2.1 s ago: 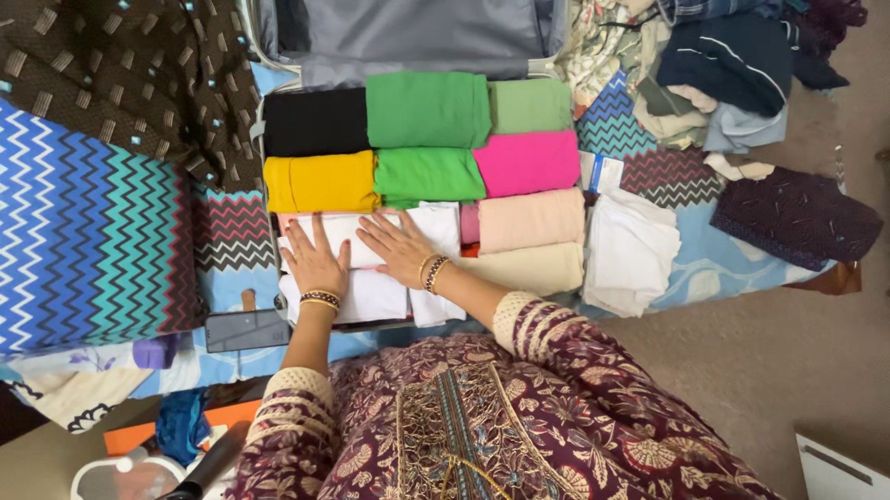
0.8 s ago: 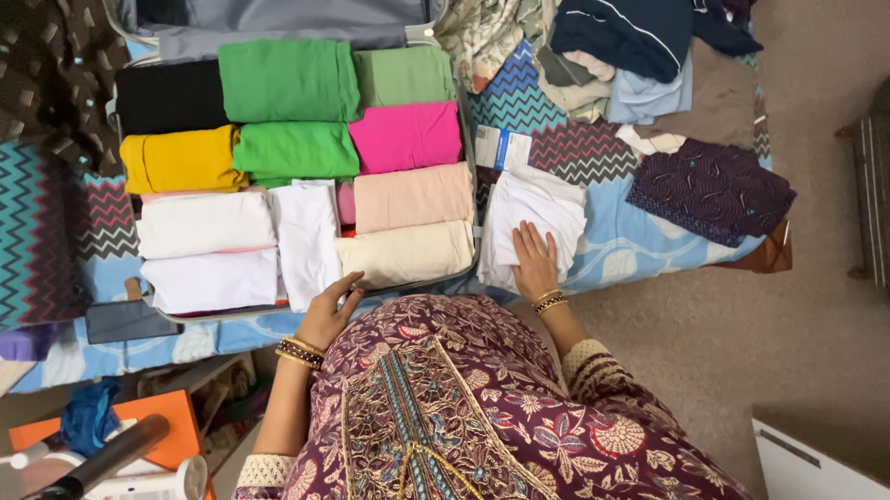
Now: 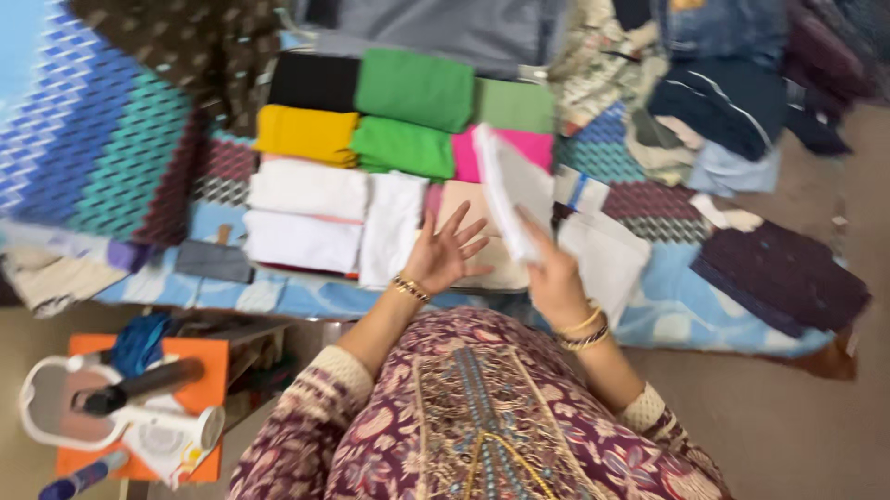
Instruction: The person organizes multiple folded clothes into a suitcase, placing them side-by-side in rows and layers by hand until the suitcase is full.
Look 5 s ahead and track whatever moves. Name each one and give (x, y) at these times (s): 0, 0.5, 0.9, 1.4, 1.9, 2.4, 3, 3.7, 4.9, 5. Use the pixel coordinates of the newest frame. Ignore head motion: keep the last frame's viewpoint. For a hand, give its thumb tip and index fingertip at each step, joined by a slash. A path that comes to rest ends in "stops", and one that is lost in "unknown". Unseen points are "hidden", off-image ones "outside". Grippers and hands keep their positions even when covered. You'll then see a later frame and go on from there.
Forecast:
folded white garment: (512, 192) (412, 268) (410, 281) (451, 271) (448, 243) (428, 229) (417, 226) (402, 225) stops
left hand: (434, 213)/(474, 211) (442, 247)/(460, 220) (404, 253)/(440, 254) (456, 271)/(459, 257) (456, 272)/(450, 249) (428, 279)/(397, 249) (440, 276)/(415, 234) (441, 290)/(418, 245) (408, 305)/(420, 264) (409, 308)/(414, 264)
right hand: (529, 259)/(524, 216) (445, 312)/(424, 295) (406, 261)/(428, 249) (451, 230)/(466, 237) (474, 211)/(464, 209) (449, 205)/(448, 200) (413, 229)/(415, 191) (414, 235)/(417, 199) (555, 270)/(564, 248) (553, 265)/(559, 241)

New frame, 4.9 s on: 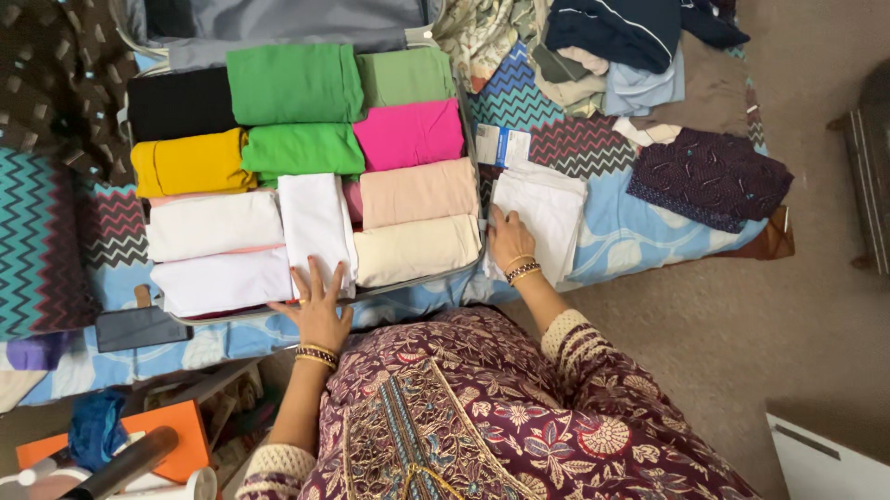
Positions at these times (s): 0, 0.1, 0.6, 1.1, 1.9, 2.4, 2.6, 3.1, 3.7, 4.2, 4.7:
folded white garment: (540, 222) (540, 222) (534, 217) (549, 193) (422, 215) (413, 225) (403, 225) (341, 231) (342, 233) (292, 151) (292, 150)
left hand: (346, 311)/(345, 266) (348, 313)/(338, 269) (352, 308)/(344, 275) (356, 298)/(351, 268) (330, 206)/(377, 183) (361, 216)/(379, 193) (367, 208)/(381, 185) (355, 215)/(384, 204) (308, 217)/(337, 200) (275, 163)/(250, 162) (301, 168)/(281, 123)
right hand: (490, 230)/(493, 206) (487, 226)/(487, 200) (491, 222)/(502, 196) (550, 198)/(553, 191) (489, 193)/(472, 190) (462, 228)/(447, 180) (440, 231)/(431, 173) (368, 278)/(341, 237) (403, 230)/(400, 210) (357, 142)/(360, 120) (335, 166)/(319, 136)

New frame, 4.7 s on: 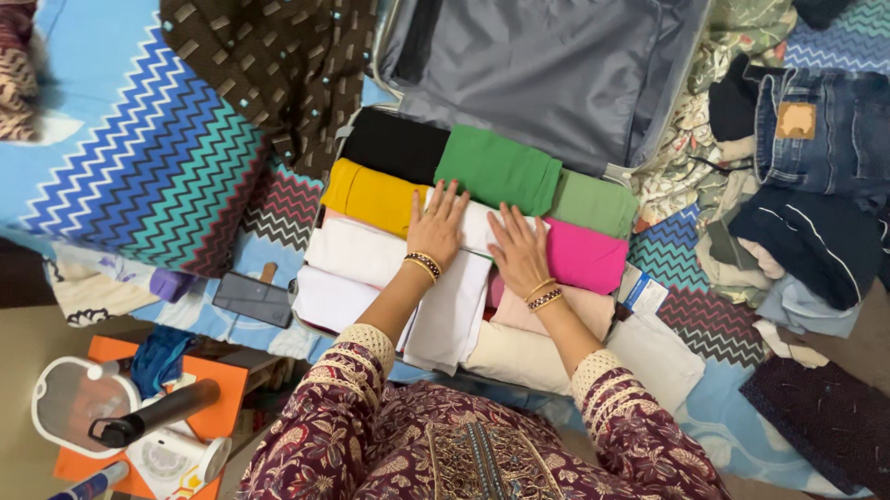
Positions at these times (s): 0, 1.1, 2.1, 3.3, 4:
folded white garment: (654, 361) (654, 361) (654, 361) (512, 303) (492, 312)
left hand: (460, 229)/(466, 189) (469, 240)/(458, 199) (472, 369)/(481, 345) (439, 283)/(480, 278) (451, 290)/(472, 291)
right hand: (492, 242)/(492, 213) (487, 267)/(490, 230) (587, 330)/(585, 321) (563, 321)/(564, 280) (532, 325)/(527, 288)

